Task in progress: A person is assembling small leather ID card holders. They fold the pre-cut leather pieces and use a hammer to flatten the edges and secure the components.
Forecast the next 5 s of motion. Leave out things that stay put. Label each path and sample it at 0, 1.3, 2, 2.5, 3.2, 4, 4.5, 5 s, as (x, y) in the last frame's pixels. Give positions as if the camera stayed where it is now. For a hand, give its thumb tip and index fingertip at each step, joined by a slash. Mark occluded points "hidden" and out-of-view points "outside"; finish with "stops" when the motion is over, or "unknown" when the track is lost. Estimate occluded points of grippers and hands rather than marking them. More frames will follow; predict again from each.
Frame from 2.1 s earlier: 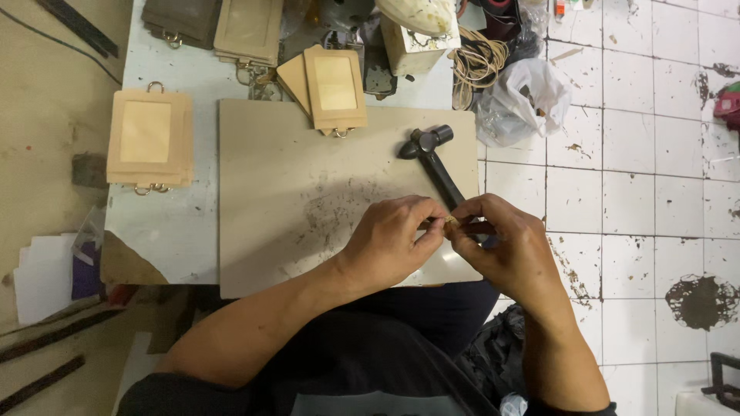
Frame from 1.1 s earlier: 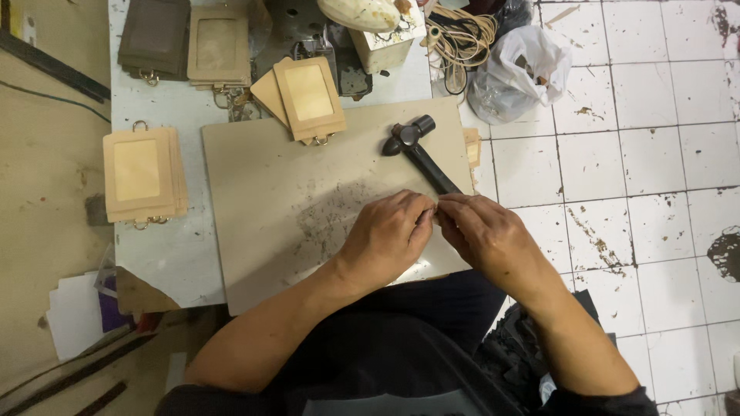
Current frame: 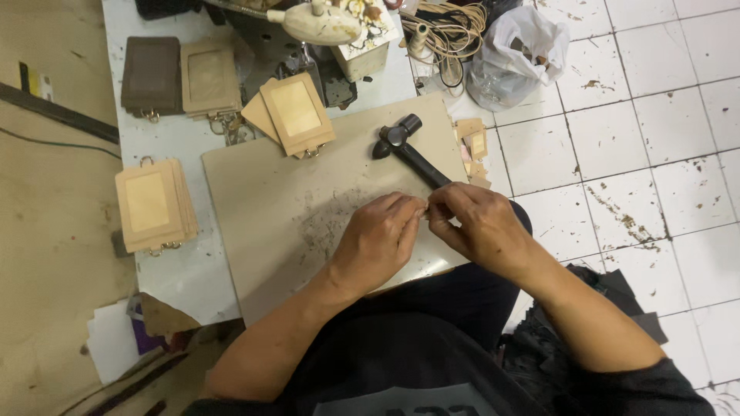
tan leather ID card holder: (424, 210) (420, 220) (423, 221) (424, 220) (413, 211) (421, 225) (424, 226) (423, 240)
left hand: (418, 212)/(424, 208) (417, 212)/(427, 212) (424, 218)/(430, 218) (422, 212)/(428, 211) (405, 203)/(414, 203) (420, 214)/(422, 202) (428, 229)/(426, 222) (415, 229)/(416, 220)
right hand: (432, 208)/(431, 203) (431, 217)/(427, 221) (432, 217)/(429, 221) (432, 215)/(429, 217) (428, 210)/(421, 201) (427, 211)/(421, 208) (431, 229)/(427, 224) (443, 238)/(429, 224)

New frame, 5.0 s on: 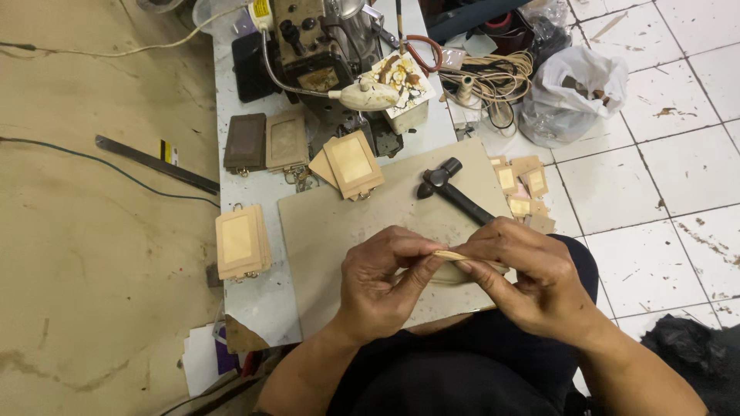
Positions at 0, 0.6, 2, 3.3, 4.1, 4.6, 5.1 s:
tan leather ID card holder: (447, 268) (448, 276) (383, 229) (392, 244) (392, 243) (392, 241) (394, 228)
left hand: (440, 258)/(440, 251) (443, 256)/(444, 241) (431, 261)/(433, 260) (408, 271)/(406, 253) (406, 264)/(408, 258) (408, 267)/(413, 257) (412, 248)/(417, 232)
right hand: (464, 266)/(453, 254) (464, 259)/(453, 254) (452, 242)/(448, 220) (437, 278)/(427, 264) (424, 268)/(416, 261) (425, 273)/(426, 257) (422, 247)/(432, 234)

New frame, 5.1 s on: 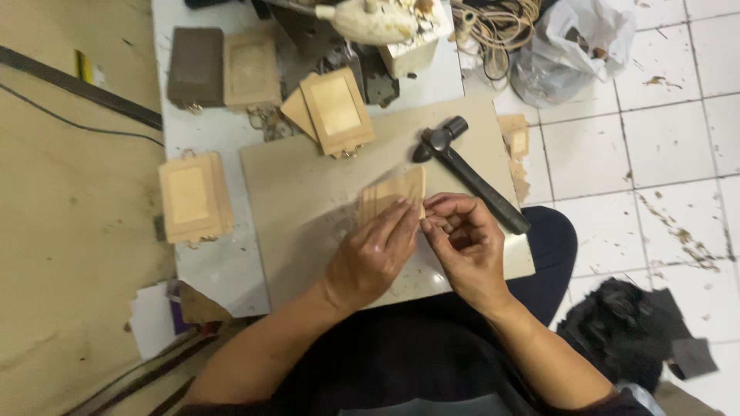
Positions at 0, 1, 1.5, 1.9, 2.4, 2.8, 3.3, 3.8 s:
tan leather ID card holder: (393, 199) (417, 228) (419, 234) (422, 234) (436, 228) (440, 229) stops
left hand: (414, 226)/(422, 208) (413, 231)/(419, 221) (409, 231)/(409, 229) (415, 232)/(424, 228) (427, 229)/(433, 221) (426, 225)/(432, 223) (429, 224)/(427, 228) (427, 221)/(425, 232)
right hand: (424, 223)/(437, 208) (423, 228)/(422, 224) (424, 246)/(425, 251) (432, 240)/(432, 236) (443, 227)/(441, 223) (448, 221)/(442, 217) (447, 223)/(442, 223) (449, 225)/(442, 229)

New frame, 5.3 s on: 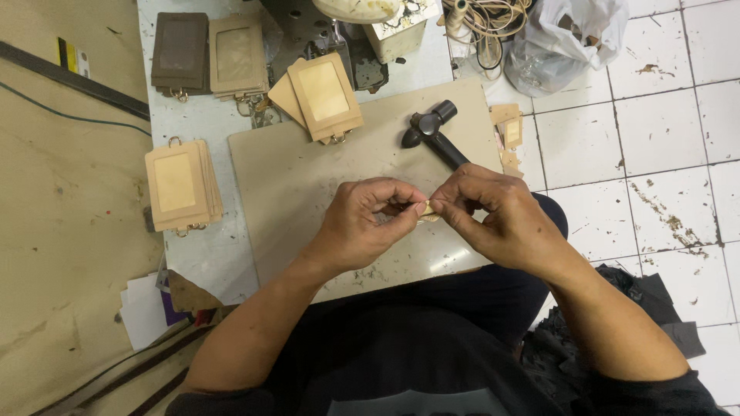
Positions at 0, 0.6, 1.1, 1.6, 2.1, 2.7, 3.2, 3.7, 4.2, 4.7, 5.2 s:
tan leather ID card holder: (425, 213) (427, 215) (429, 213) (426, 203) (428, 223) (443, 232) (443, 233) (445, 239) (459, 241) (463, 239) (464, 253)
left hand: (420, 210)/(426, 202) (423, 210)/(426, 207) (426, 209)/(424, 207) (415, 191)/(423, 184) (430, 205)/(433, 190) (448, 241)/(447, 226) (439, 239)/(441, 224) (441, 242)/(446, 234) (450, 236)/(452, 220) (465, 251)/(469, 228) (450, 240)/(456, 222)
right hand: (439, 208)/(437, 210) (440, 207)/(437, 212) (439, 207)/(439, 212) (438, 198)/(429, 192) (436, 202)/(430, 198) (451, 233)/(445, 228) (455, 234)/(449, 228) (455, 241)/(445, 235) (471, 231)/(459, 215) (471, 228)/(470, 223) (471, 237)/(465, 231)

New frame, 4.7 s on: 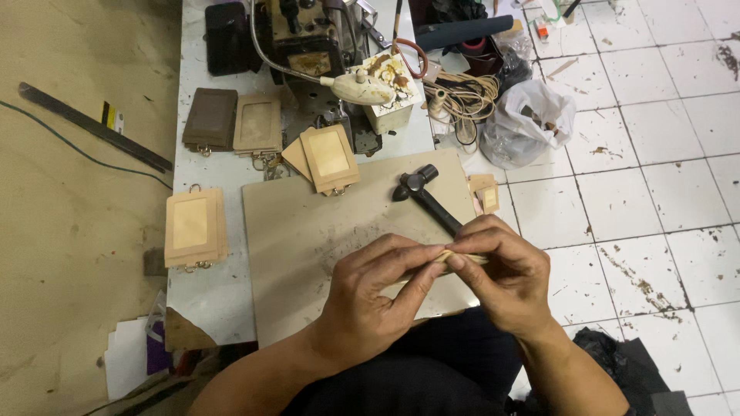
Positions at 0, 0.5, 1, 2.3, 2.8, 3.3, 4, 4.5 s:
tan leather ID card holder: (444, 262) (445, 273) (427, 263) (399, 256) (397, 256) stops
black ball-peen hammer: (436, 210) (436, 210) (436, 210) (458, 224) (445, 234) (421, 236) (383, 249) (418, 237)
left hand: (445, 269)/(448, 248) (434, 262)/(438, 248) (396, 242)/(398, 235) (433, 287)/(427, 256) (441, 300)/(429, 259) (439, 324)/(423, 264) (440, 331)/(422, 275) (397, 276)/(386, 255)
right hand: (450, 257)/(450, 253) (451, 262)/(446, 258) (459, 259)/(459, 249) (459, 223)/(450, 212) (442, 234)/(440, 226) (417, 237)/(415, 225) (384, 254)/(381, 232) (416, 243)/(417, 225)

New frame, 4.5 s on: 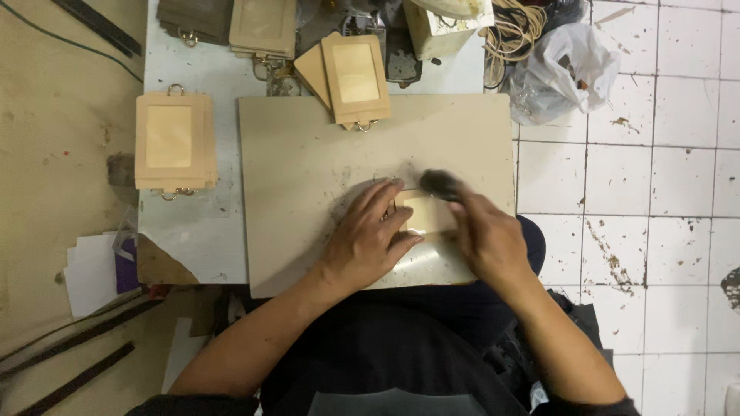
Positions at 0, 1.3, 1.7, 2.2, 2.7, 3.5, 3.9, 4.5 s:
tan leather ID card holder: (419, 213) (430, 212) (429, 215) (432, 214) (430, 216) (437, 218) (437, 213) (464, 229)
black ball-peen hammer: (458, 200) (504, 242) (516, 255) (519, 260) (464, 257) (520, 221) (500, 203) (576, 231)
left hand: (420, 238)/(410, 211) (426, 236)/(423, 210) (414, 222)/(421, 207) (418, 231)/(422, 209) (418, 213)/(426, 188) (431, 252)/(441, 198) (439, 247)/(422, 184) (477, 270)/(467, 207)
right hand: (451, 205)/(454, 183) (493, 244)/(493, 226) (509, 255)/(503, 239) (516, 268)/(508, 268) (458, 263)/(457, 240) (508, 230)/(515, 205) (478, 210)/(485, 188) (517, 241)/(510, 213)

